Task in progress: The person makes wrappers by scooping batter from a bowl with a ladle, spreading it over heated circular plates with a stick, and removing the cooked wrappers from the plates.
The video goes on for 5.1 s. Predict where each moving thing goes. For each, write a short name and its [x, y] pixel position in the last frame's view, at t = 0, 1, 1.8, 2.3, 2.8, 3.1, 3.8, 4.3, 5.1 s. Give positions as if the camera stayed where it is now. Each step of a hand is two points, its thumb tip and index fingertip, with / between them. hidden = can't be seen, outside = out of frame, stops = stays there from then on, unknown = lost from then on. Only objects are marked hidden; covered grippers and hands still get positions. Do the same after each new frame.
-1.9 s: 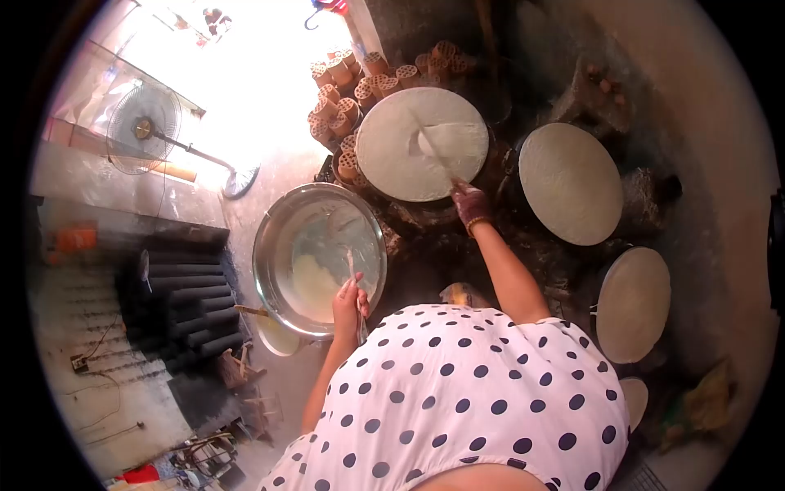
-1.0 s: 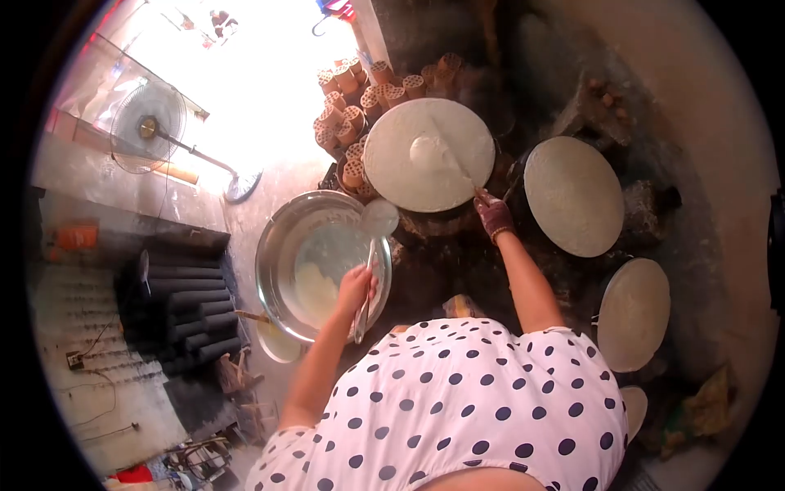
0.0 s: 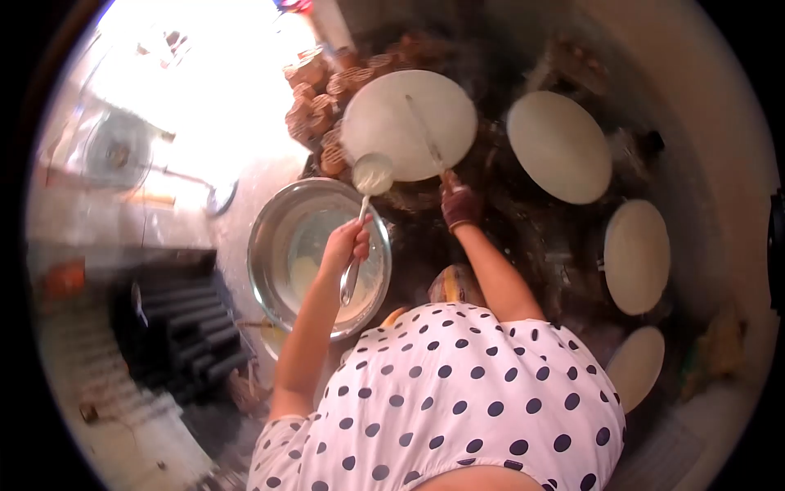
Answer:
metal ladle: [364, 209] [598, 269] [585, 253] [607, 254] [618, 396] [600, 445] [621, 411] [620, 348] [613, 393]
flat wooden spreading stick: [428, 137] [683, 274] [701, 272] [671, 358] [598, 485] outside outside [622, 337] [650, 484]
thin round wrapper: [637, 257] [637, 257] [650, 278] [638, 321] outside outside outside stops
thin round wrapper: [635, 368] [635, 368] [635, 368] [635, 368] [635, 368] [635, 368] [635, 368] [635, 368] [645, 435]
left hand: [360, 218]/[371, 216] [584, 287]/[586, 279] [576, 266]/[575, 259] [597, 258]/[597, 258] [614, 393]/[611, 394] [597, 446]/[594, 444] [607, 420]/[613, 413] [605, 359]/[609, 353] [607, 395]/[606, 394]
right hand: [442, 192]/[443, 180] [668, 300]/[665, 305] [685, 297]/[682, 305] [637, 373]/[633, 371] outside outside outside [612, 361]/[619, 363] [638, 474]/[633, 473]

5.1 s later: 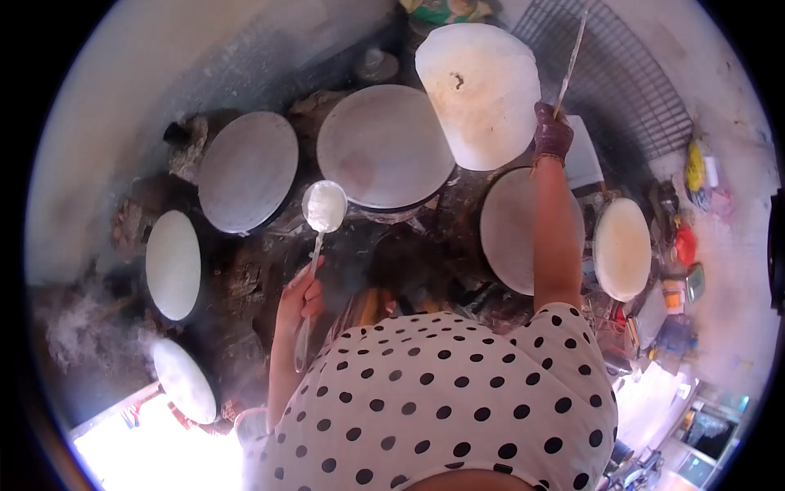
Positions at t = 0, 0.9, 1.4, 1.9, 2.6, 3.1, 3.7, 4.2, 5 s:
metal ladle: [318, 249] [319, 278] [248, 262] [296, 252] [329, 268] [332, 261] [331, 276] [339, 273] [352, 272]
flat wooden spreading stick: [570, 68] [443, 14] [464, 87] [455, 142] [418, 173] [422, 161] [433, 191] [419, 189] [412, 175]
thin round wrapper: [480, 95] [473, 111] [400, 131] [384, 154] stops
left hand: [308, 273]/[320, 261] [317, 305]/[325, 290] [256, 300]/[261, 279] [289, 278]/[299, 262] [325, 291]/[334, 277] [328, 285]/[336, 271] [327, 299]/[336, 285] [336, 298]/[345, 283] [347, 298]/[354, 282]
right hand: [540, 102]/[543, 108] [427, 58]/[438, 70] [463, 140]/[464, 142] [447, 200]/[451, 186] [447, 203]/[444, 217] [446, 182]/[447, 198] [454, 223]/[456, 240] [439, 220]/[442, 237] [445, 220]/[446, 205]

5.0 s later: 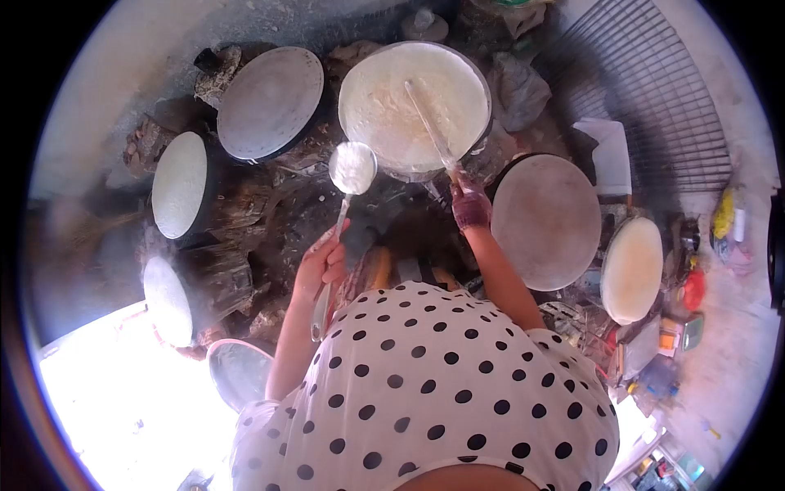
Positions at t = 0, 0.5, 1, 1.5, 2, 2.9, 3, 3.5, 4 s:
metal ladle: [343, 212] [321, 199] [307, 193] [281, 311] [282, 420] [279, 419] [282, 415] [273, 449] outside
flat wooden spreading stick: [433, 131] [437, 134] [453, 186] [453, 176] [269, 361] [283, 384] [283, 389] [277, 430] [226, 473]
left hand: [332, 238]/[344, 224] [310, 224]/[325, 211] [295, 212]/[310, 203] [282, 339]/[287, 320] [289, 423]/[286, 418] [284, 422]/[286, 419] [288, 417]/[288, 414] [276, 453]/[274, 446] outside
right hand: [458, 185]/[462, 170] [454, 187]/[458, 164] [465, 252]/[466, 235] [459, 239]/[471, 232] [299, 360]/[296, 355] [290, 385]/[287, 378] [288, 389]/[287, 381] [294, 422]/[282, 423] [239, 464]/[240, 460]

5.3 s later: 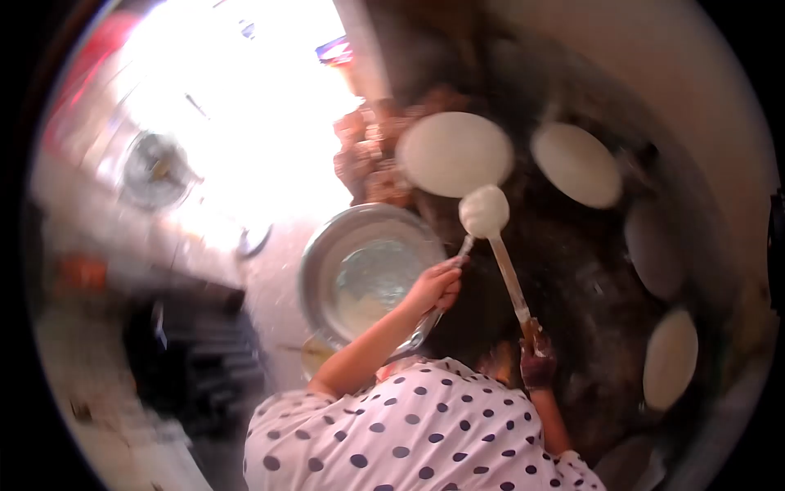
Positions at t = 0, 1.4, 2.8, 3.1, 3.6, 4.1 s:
metal ladle: [465, 249] [673, 189] [630, 210] [636, 218] [634, 221] [627, 223]
flat wooden spreading stick: [509, 280] [668, 284] [671, 255] [672, 253] [672, 248] [670, 245]
left hand: [457, 272]/[466, 260] [669, 199]/[669, 190] [622, 216]/[625, 217] [630, 225]/[633, 225] [628, 229]/[631, 228] [621, 232]/[624, 231]
right hand: [523, 339]/[532, 319] [652, 289]/[651, 294] [658, 272]/[656, 275] [670, 271]/[668, 272] [672, 264]/[669, 266] [665, 271]/[665, 270]

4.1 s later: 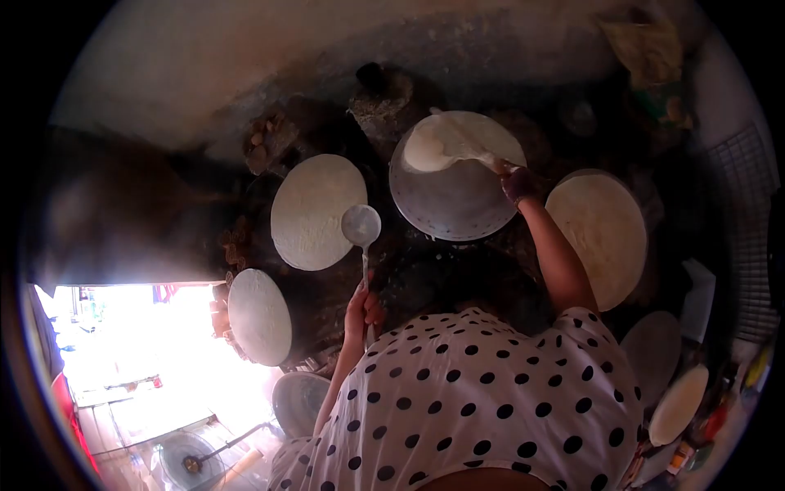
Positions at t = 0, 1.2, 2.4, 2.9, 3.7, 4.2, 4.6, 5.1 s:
metal ladle: [365, 264] [369, 295] [357, 307] [362, 303] [353, 328] [355, 330] [361, 325] [398, 246]
flat wooden spreading stick: [472, 144] [444, 178] [465, 192] [465, 210] [549, 223] [492, 192] [506, 185] [496, 210]
left hand: [364, 290]/[372, 273] [369, 323]/[374, 308] [356, 333]/[364, 318] [357, 328]/[367, 314] [344, 358]/[359, 342] [344, 358]/[360, 343] [349, 349]/[367, 337] [392, 259]/[404, 254]
right hand: [494, 178]/[497, 171] [484, 187]/[486, 179] [464, 221]/[459, 232] [480, 242]/[475, 254] [550, 248]/[542, 260] [498, 240]/[504, 228] [522, 233]/[523, 231] [530, 269]/[535, 250]

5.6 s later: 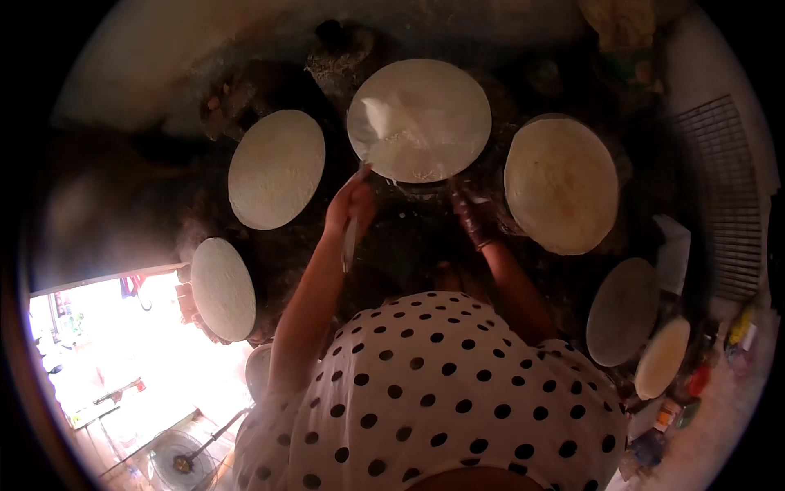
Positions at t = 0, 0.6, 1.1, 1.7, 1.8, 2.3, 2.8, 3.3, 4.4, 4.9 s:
metal ladle: [364, 166] [384, 254] [533, 318] [620, 329] [622, 325] [633, 296] [594, 289] [578, 296] [567, 318] [565, 316]
flat wooden spreading stick: [420, 147] [420, 223] [542, 333] [610, 370] [616, 365] [616, 322] [611, 329] [621, 324] [604, 292] [601, 303]
left hand: [356, 175]/[370, 169] [373, 270]/[385, 263] [519, 328]/[525, 321] [618, 333]/[616, 330] [616, 329]/[614, 326] [622, 302]/[629, 294] [582, 297]/[586, 292] [565, 307]/[568, 302] [557, 330]/[560, 323] [555, 330]/[559, 322]
right hand: [457, 189]/[455, 184] [431, 249]/[434, 243] [519, 382]/[528, 374] [592, 393]/[600, 389] [592, 392]/[600, 387] [587, 342]/[594, 340] [585, 339]/[592, 338] [595, 344]/[601, 343] [595, 325]/[599, 319] [600, 336]/[601, 327]

